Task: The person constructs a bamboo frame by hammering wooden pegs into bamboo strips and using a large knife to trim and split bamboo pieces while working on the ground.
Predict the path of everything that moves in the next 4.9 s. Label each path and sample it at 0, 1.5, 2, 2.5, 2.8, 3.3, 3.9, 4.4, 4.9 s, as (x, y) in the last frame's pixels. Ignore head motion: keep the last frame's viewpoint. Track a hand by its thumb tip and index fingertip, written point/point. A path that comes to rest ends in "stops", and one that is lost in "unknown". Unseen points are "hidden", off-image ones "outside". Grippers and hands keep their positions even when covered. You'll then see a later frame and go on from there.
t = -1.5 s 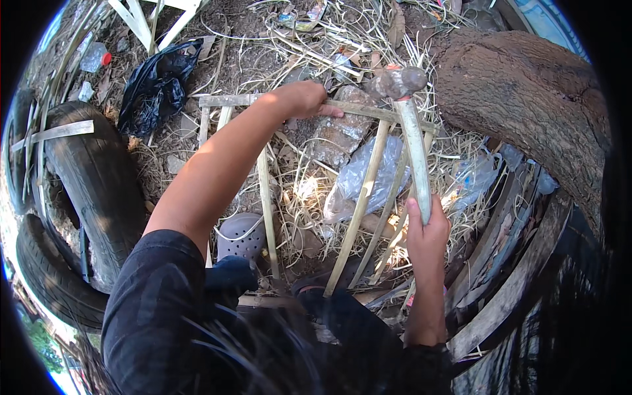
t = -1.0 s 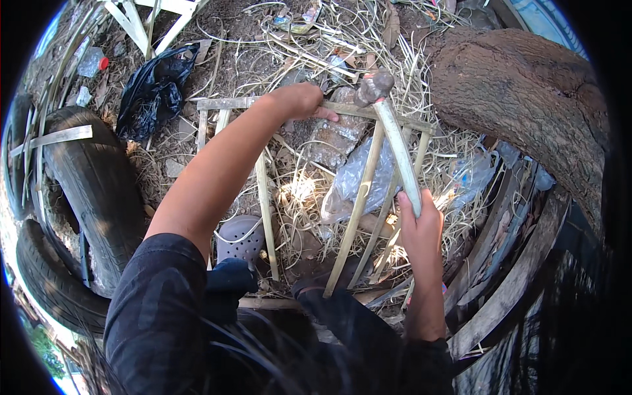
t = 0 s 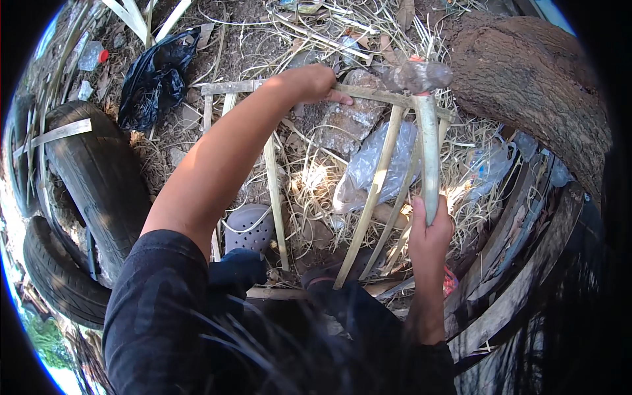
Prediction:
left hand: (349, 106)/(319, 93) (354, 108)/(318, 95) (365, 118)/(331, 106) outside outside outside outside outside outside
right hand: (417, 196)/(421, 204) (429, 190)/(434, 193) (467, 278)/(468, 278) (455, 378)/(462, 367) (450, 387)/(445, 381) (443, 393)/(440, 384) (380, 376)/(383, 380) (351, 370)/(357, 369) (360, 359)/(364, 358)

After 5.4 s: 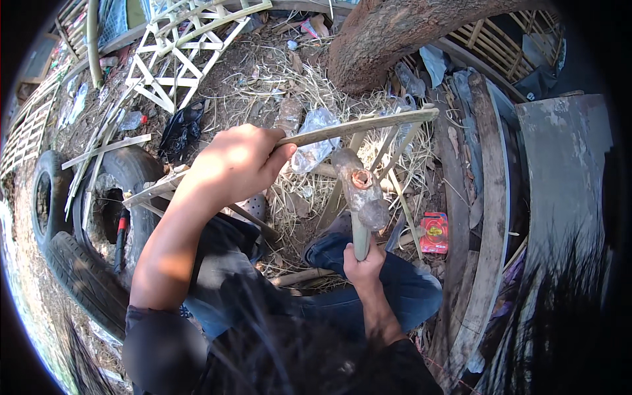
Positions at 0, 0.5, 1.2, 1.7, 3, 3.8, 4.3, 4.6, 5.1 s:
left hand: (294, 149)/(279, 147) (298, 144)/(278, 143) (286, 82)/(278, 81) (277, 101)/(272, 101) (300, 122)/(289, 115) (302, 123)/(293, 99) stops
right hand: (350, 245)/(355, 244) (356, 253)/(361, 260) (370, 212)/(376, 213) (366, 206)/(370, 203) (336, 181)/(342, 181) (324, 147)/(326, 157) (334, 136)/(339, 150) (332, 131)/(337, 145) (333, 136)/(338, 150)

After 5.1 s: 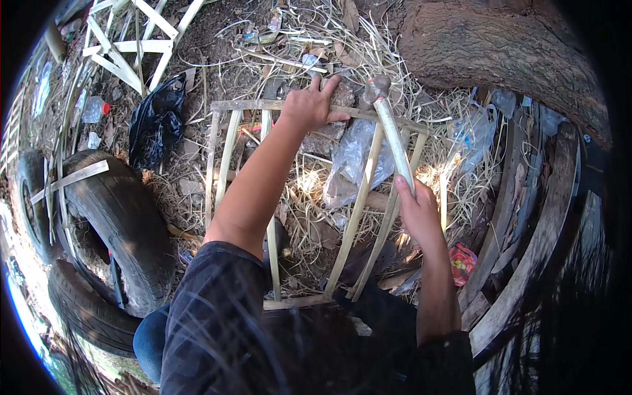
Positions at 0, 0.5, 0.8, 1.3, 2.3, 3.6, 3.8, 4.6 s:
left hand: (352, 118)/(337, 73) (353, 117)/(338, 74) (352, 117)/(338, 74) (352, 117)/(338, 73) (351, 117)/(336, 74) (352, 115)/(339, 73) (351, 112)/(335, 69) outside
right hand: (400, 180)/(399, 193) (403, 180)/(401, 192) (403, 181)/(403, 193) (404, 186)/(402, 198) (400, 186)/(398, 193) (410, 186)/(406, 194) (430, 222)/(424, 231) (468, 337)/(455, 337)

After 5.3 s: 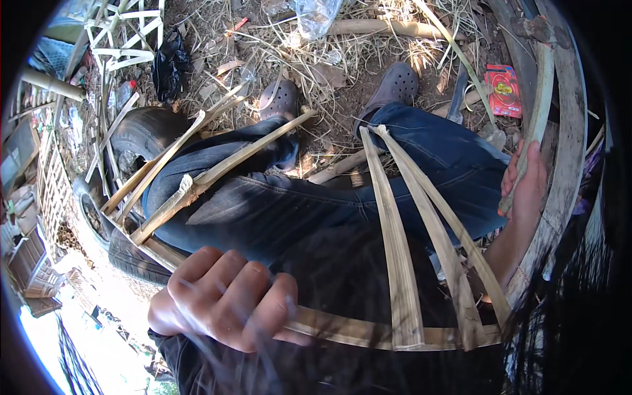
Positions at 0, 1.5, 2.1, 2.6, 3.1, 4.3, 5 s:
left hand: (308, 291)/(264, 279) (59, 130)/(78, 90) (81, 96)/(71, 94) (63, 127)/(57, 129) (67, 113)/(60, 123) (108, 21)/(93, 33) (132, 8)/(106, 37)
right hand: (536, 139)/(514, 146) (507, 96)/(491, 113) (425, 91)/(434, 99) (372, 121)/(383, 113) (378, 148)/(382, 132) (409, 95)/(419, 89) (397, 98)/(412, 90)

